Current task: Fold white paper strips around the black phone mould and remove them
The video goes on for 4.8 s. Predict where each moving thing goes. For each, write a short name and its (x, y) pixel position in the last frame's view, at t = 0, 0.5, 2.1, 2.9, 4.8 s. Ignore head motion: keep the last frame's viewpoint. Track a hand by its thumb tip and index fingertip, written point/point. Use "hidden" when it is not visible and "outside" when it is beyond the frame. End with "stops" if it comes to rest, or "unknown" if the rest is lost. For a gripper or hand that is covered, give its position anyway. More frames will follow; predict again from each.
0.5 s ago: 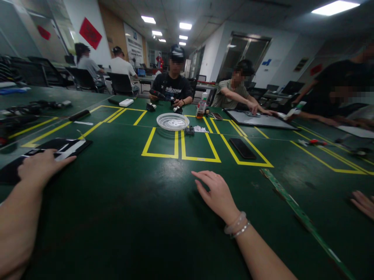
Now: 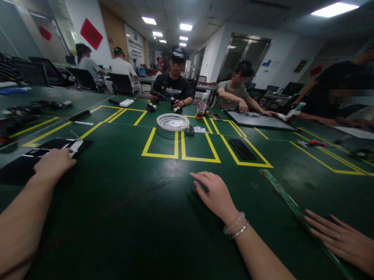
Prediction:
black phone mould: (46, 159) (46, 159) hidden (170, 184) (95, 147)
white paper strip: (61, 157) (102, 151) (214, 167) (205, 157) (97, 151)
left hand: (79, 157)/(69, 162) (102, 153)/(106, 148) unknown
right hand: (197, 182)/(191, 175) (195, 184)/(187, 177) (217, 165)/(212, 162) (207, 170)/(205, 160) (201, 180)/(193, 172)

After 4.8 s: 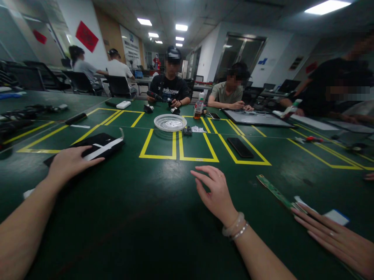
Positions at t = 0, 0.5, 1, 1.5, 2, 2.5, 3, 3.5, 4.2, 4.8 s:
black phone mould: (91, 151) (52, 161) (50, 162) (50, 162) (50, 162) (94, 159) (128, 157) (170, 187) (167, 185) (167, 185)
white paper strip: (93, 154) (64, 158) (66, 165) (144, 168) (161, 172) (176, 167) (193, 150) (182, 145) (155, 188) (153, 192)
left hand: (107, 157)/(99, 150) (93, 158)/(74, 159) (82, 160)/(73, 162) (138, 172)/(146, 163) (134, 169)/(137, 156) unknown
right hand: (199, 180)/(191, 172) (198, 181)/(190, 174) (197, 181)/(190, 174) (185, 197)/(179, 178) (189, 188)/(182, 179) (195, 184)/(190, 175) (208, 167)/(208, 159) (205, 170)/(204, 160) (183, 202)/(177, 200) (188, 199)/(183, 197)

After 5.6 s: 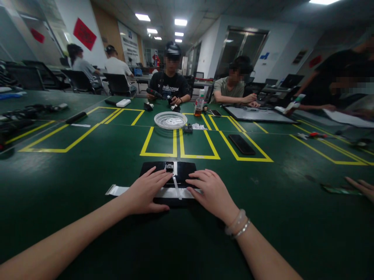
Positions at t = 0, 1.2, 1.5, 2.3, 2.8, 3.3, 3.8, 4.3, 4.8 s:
black phone mould: (168, 184) (45, 162) (44, 163) (44, 163) (43, 163) (42, 162) (130, 162) (169, 189) (165, 186)
white paper strip: (153, 192) (58, 160) (63, 160) (155, 186) (169, 164) (172, 160) (188, 146) (202, 137) (153, 182)
left hand: (168, 208)/(174, 175) (79, 156)/(69, 152) (82, 155)/(69, 159) (152, 189)/(166, 178) unknown
right hand: (189, 188)/(185, 182) (197, 180)/(190, 174) (195, 181)/(189, 176) (186, 198)/(179, 185) (193, 182)/(189, 171) (195, 176)/(194, 165) (210, 163)/(208, 157) (214, 162)/(214, 154) (187, 190)/(181, 184)

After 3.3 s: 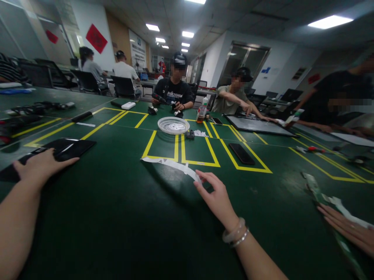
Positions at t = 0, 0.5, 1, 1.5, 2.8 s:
black phone mould: (48, 158) (134, 163) (171, 193) (168, 190) (167, 189)
white paper strip: (174, 164) (191, 152) (204, 144) (155, 185) (153, 193)
left hand: (80, 156)/(54, 151) (129, 178)/(134, 155) (158, 217)/(172, 186) (162, 214)/(168, 203) (161, 213)/(173, 181)
right hand: (196, 182)/(195, 171) (211, 170)/(209, 164) (216, 169)/(215, 161) (188, 195)/(182, 189) (193, 191)/(186, 182)

